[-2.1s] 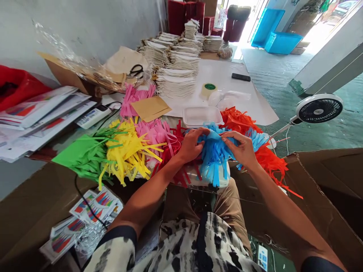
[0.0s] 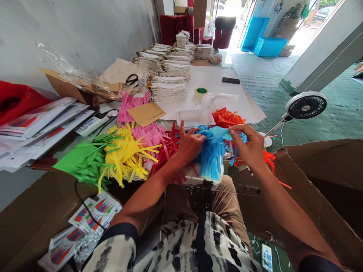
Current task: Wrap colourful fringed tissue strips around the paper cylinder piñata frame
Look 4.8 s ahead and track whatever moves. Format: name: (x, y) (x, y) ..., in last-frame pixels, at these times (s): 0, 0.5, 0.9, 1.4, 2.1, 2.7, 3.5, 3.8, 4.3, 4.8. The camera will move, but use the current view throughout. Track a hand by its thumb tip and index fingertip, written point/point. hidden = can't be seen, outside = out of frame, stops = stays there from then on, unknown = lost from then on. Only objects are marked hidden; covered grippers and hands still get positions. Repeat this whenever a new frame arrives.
blue fringed tissue sheet: (221, 138) (226, 137) (225, 136) (232, 132) (259, 159) (235, 222) (228, 179) (228, 181) (224, 178) (223, 176)
left hand: (203, 139)/(209, 141) (200, 134)/(204, 134) (204, 140)/(207, 140) (198, 130)/(201, 130) (235, 153)/(232, 142) (252, 215)/(237, 209) (225, 195)/(232, 181) (222, 197)/(229, 184) (217, 174)/(215, 175) (215, 171)/(212, 172)
right hand: (230, 130)/(229, 130) (244, 128)/(242, 128) (242, 127)/(240, 127) (253, 122)/(253, 122) (283, 158)/(283, 155) (250, 211)/(243, 213) (240, 179)/(241, 168) (235, 200)/(229, 185) (236, 180)/(237, 183) (234, 178)/(238, 184)

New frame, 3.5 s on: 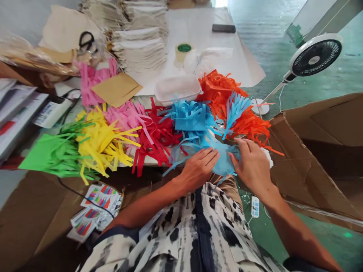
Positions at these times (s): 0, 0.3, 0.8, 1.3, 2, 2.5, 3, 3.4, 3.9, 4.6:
left hand: (215, 171)/(222, 157) (212, 173)/(219, 160) (206, 152)/(204, 153) (204, 149)/(202, 150) (220, 172)/(224, 158) (212, 169)/(217, 161) (213, 166)/(216, 160) (212, 169)/(218, 161) (212, 157)/(209, 158) (205, 151)/(201, 153)
right hand: (230, 154)/(232, 142) (226, 174)/(220, 160) (226, 155)/(228, 158) (225, 153)/(229, 158) (236, 149)/(237, 145) (229, 168)/(223, 160) (226, 165)/(225, 160) (226, 167)/(224, 163) (227, 157)/(227, 157) (225, 150)/(232, 156)

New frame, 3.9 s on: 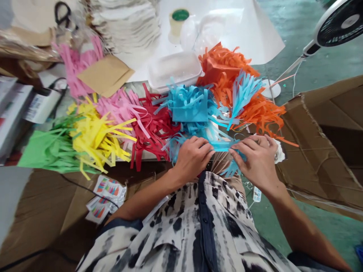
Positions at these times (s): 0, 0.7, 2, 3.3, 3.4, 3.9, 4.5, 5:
left hand: (214, 150)/(211, 151) (206, 144)/(201, 146) (217, 149)/(216, 148) (207, 147)/(212, 148) (195, 146)/(201, 147) (212, 145)/(212, 146) (212, 143)/(210, 143) (203, 141)/(199, 142)
right hand: (230, 150)/(231, 149) (229, 143)/(236, 148) (230, 153)/(229, 149) (231, 152)/(223, 150) (234, 153)/(227, 150) (230, 149)/(227, 147) (227, 145)/(228, 145) (228, 142)/(229, 143)

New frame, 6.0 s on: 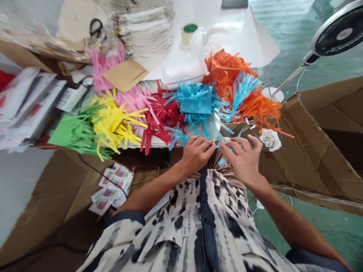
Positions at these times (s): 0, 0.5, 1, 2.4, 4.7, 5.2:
blue fringed tissue sheet: (218, 146) (220, 159) (221, 189) (221, 203) (186, 139) (187, 138)
left hand: (213, 148)/(215, 147) (223, 162)/(221, 161) (229, 204)/(222, 195) (225, 212)/(221, 199) (196, 119)/(196, 121) (197, 114)/(197, 120)
right hand: (224, 148)/(220, 147) (231, 160)/(228, 163) (232, 179)/(232, 185) (230, 191)/(229, 192) (183, 79)/(185, 72) (181, 66)/(185, 60)

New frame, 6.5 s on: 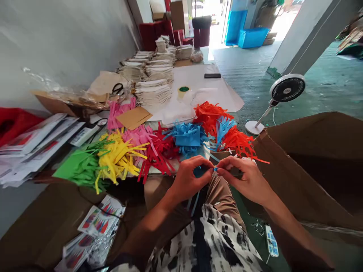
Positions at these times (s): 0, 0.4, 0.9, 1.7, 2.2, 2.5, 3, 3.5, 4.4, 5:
blue fringed tissue sheet: (209, 171) (205, 169) (204, 169) (206, 169) (205, 170) (205, 170) (206, 170) (206, 176) (219, 121) (219, 130)
left hand: (212, 170)/(214, 172) (207, 168)/(209, 169) (206, 169)/(209, 171) (214, 168)/(213, 168) (212, 170)/(212, 170) (212, 170)/(211, 170) (214, 169)/(212, 170) (213, 174)/(211, 177) (189, 153)/(193, 152) (190, 132)/(191, 132)
right hand: (217, 170)/(218, 171) (214, 166)/(215, 167) (215, 167)/(215, 168) (216, 169)/(218, 171) (215, 169)/(219, 174) (213, 170)/(214, 172) (213, 168)/(215, 170) (223, 168)/(224, 170) (227, 119)/(221, 114) (221, 145)/(214, 144)

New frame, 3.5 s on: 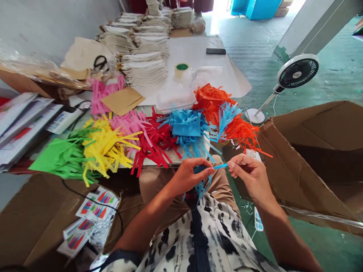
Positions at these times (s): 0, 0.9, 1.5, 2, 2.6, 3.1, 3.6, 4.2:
blue fringed tissue sheet: (208, 171) (224, 108) (222, 119) stops
red fringed tissue sheet: (155, 139) (155, 139) (155, 139) (155, 139) (155, 139) (152, 140) (143, 142) (150, 138)
left hand: (216, 169)/(213, 172) (189, 145)/(193, 144) (190, 120)/(191, 120) (157, 131)/(159, 125) (134, 139)/(138, 146) (127, 137)/(133, 143) (128, 130)/(129, 130) (132, 132)/(134, 133)
right hand: (228, 163)/(228, 165) (235, 106)/(229, 100) (225, 135)/(216, 134) (169, 250)/(148, 251) (138, 130)/(142, 134) (147, 126)/(151, 126) (138, 125)/(139, 126) (147, 116)/(152, 119)

